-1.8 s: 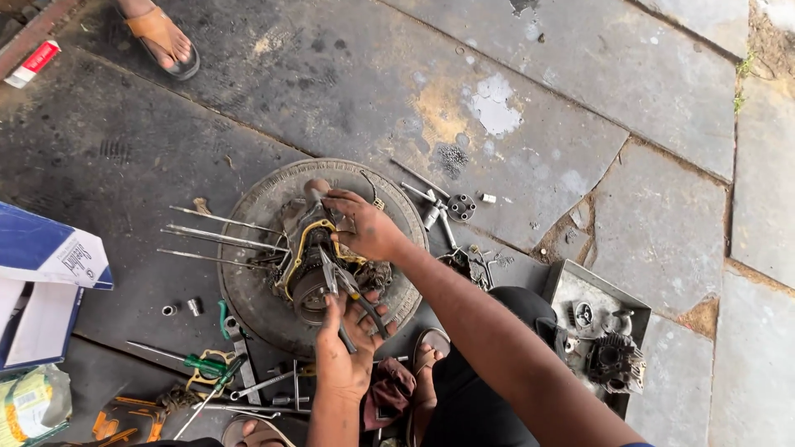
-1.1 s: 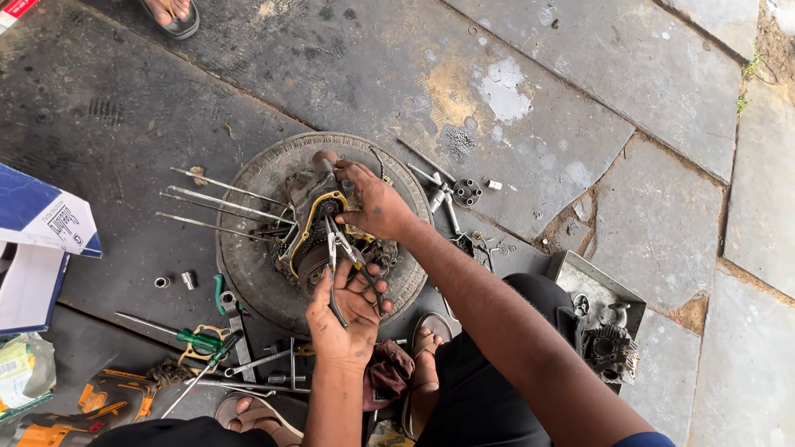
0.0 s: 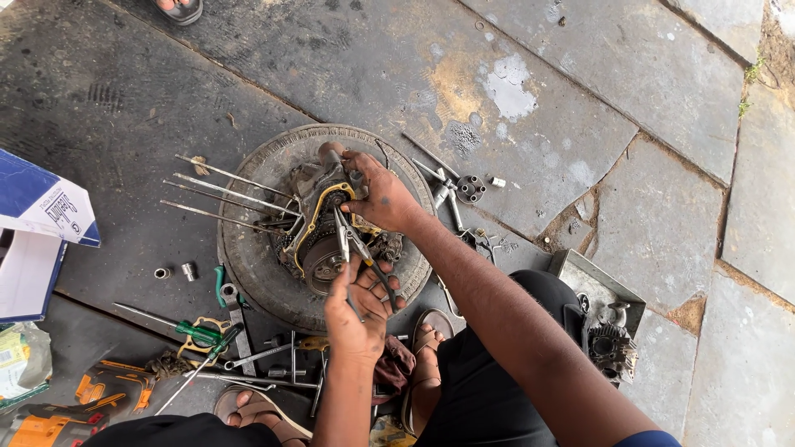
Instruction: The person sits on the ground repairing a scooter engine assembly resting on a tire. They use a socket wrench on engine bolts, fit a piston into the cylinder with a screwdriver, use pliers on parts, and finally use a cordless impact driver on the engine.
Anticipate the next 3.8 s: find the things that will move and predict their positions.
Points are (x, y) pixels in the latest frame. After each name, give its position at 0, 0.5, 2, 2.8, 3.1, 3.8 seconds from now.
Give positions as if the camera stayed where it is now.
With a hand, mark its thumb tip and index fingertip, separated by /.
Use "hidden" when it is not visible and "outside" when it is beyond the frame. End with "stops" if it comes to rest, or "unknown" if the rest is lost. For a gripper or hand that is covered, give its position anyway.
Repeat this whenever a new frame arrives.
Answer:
right hand: (344, 210)/(343, 162) (345, 213)/(347, 156) (350, 210)/(351, 152) (351, 210)/(354, 159) (350, 208)/(350, 148) (345, 175)/(347, 144)

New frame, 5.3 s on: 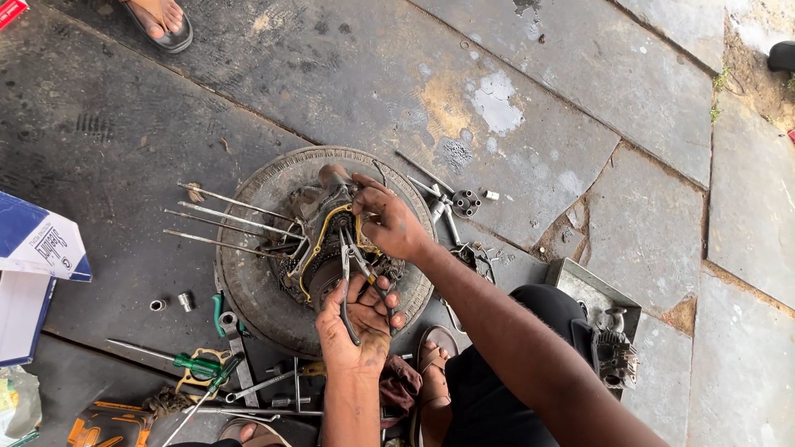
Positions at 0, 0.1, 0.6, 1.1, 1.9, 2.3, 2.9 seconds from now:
right hand: (371, 227)/(358, 213) (375, 232)/(356, 220) (379, 235)/(352, 217) (378, 234)/(352, 216) (377, 230)/(353, 218) (351, 227)/(355, 219) (356, 227)/(360, 221)

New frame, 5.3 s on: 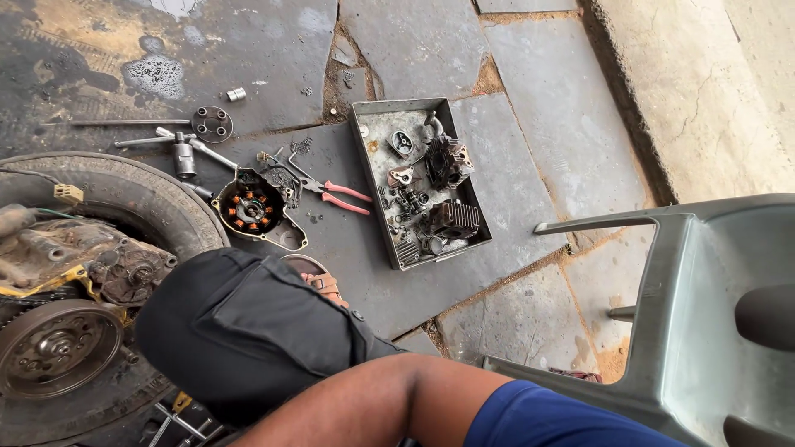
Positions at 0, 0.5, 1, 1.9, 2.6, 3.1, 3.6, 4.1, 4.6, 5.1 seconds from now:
long-nose pliers with dark handles: hidden hidden (74, 445) outside outside outside outside outside outside outside

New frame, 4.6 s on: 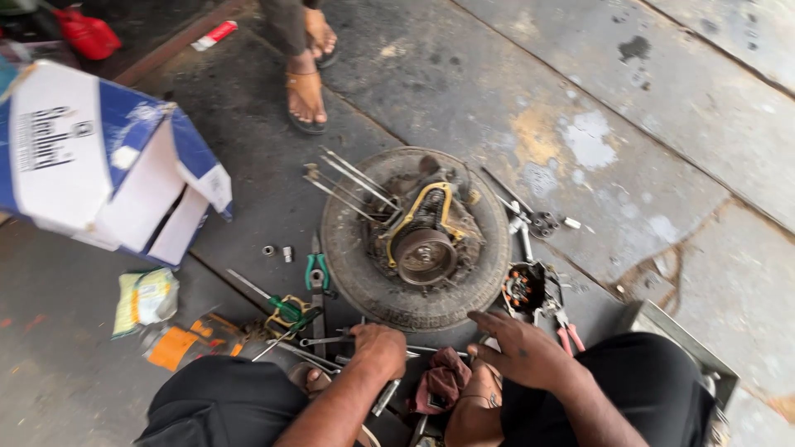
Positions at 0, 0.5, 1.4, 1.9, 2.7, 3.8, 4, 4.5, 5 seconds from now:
left hand: (390, 369)/(385, 348) (389, 370)/(382, 367) (389, 367)/(384, 350) (386, 360)/(380, 341) (383, 361)/(379, 348) (390, 361)/(385, 341) (393, 359)/(385, 339) (389, 359)/(387, 342) (386, 354)/(381, 339)
right hand: (478, 347)/(475, 308) outside (769, 340)/(751, 339) (480, 311)/(484, 276) (458, 309)/(459, 278) (426, 208)/(434, 203) (432, 208)/(436, 205) (431, 274)/(432, 270) (430, 275)/(436, 253)

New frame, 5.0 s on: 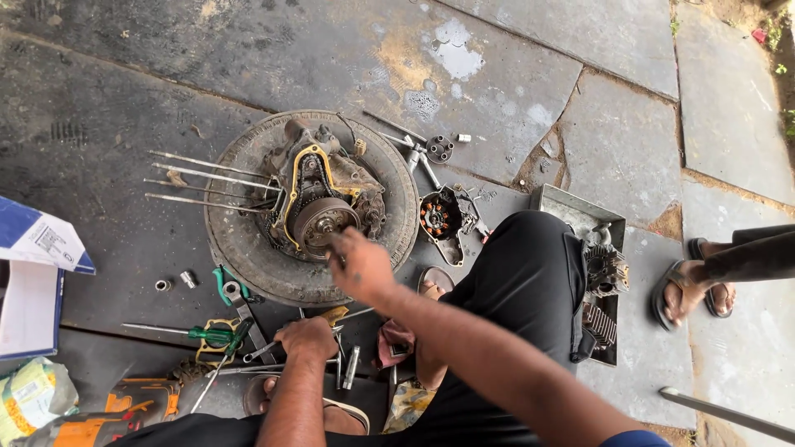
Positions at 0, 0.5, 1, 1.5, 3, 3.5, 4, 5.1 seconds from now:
long-nose pliers with dark handles: (332, 332) (286, 326) (239, 319) (238, 334) stops
steel socket: (163, 286) (163, 286) (163, 286) (163, 286) (163, 286) (165, 301) (197, 304) (400, 298)
maroon rag: (395, 344) (395, 344) (395, 344) (380, 363) (379, 362) (387, 364) stops
left hand: (325, 348)/(315, 334) (303, 343)/(283, 346) (273, 328)/(238, 340) (360, 335)/(347, 343) (198, 316)/(188, 313) (171, 312)/(166, 302) (195, 312)/(197, 296) (146, 380)/(156, 387)
right hand: (334, 258)/(332, 233) (368, 232)/(370, 226) (354, 262)/(365, 257) (376, 316)/(383, 320) (382, 320)/(400, 332) (368, 322)/(377, 322) (355, 326)/(358, 321) (380, 301)/(400, 310)

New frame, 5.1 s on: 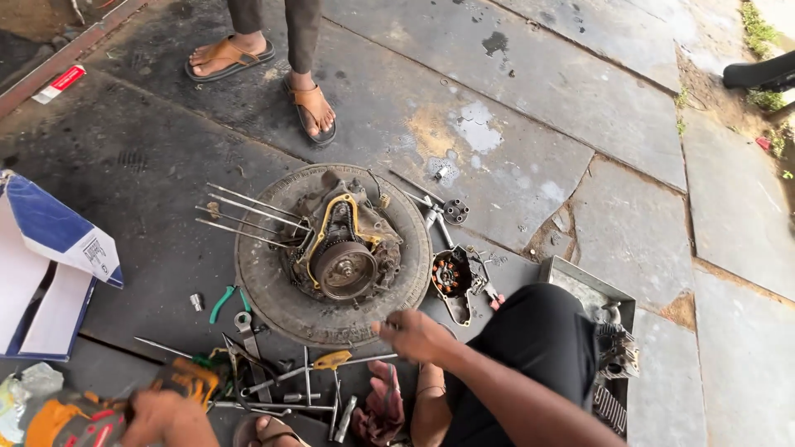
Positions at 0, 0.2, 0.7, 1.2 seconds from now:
steel socket: (390, 325) (368, 308) (393, 308) (386, 295)
orange cordless impact driver: (118, 412) (158, 381) (292, 390) (383, 361)
left hand: (142, 390)/(149, 400) (190, 363)/(177, 365) (311, 374)/(290, 367) (396, 369)/(360, 341)
right hand: (372, 330)/(391, 342) (358, 281)/(362, 299) (382, 278)/(375, 292) (372, 271)/(363, 283)

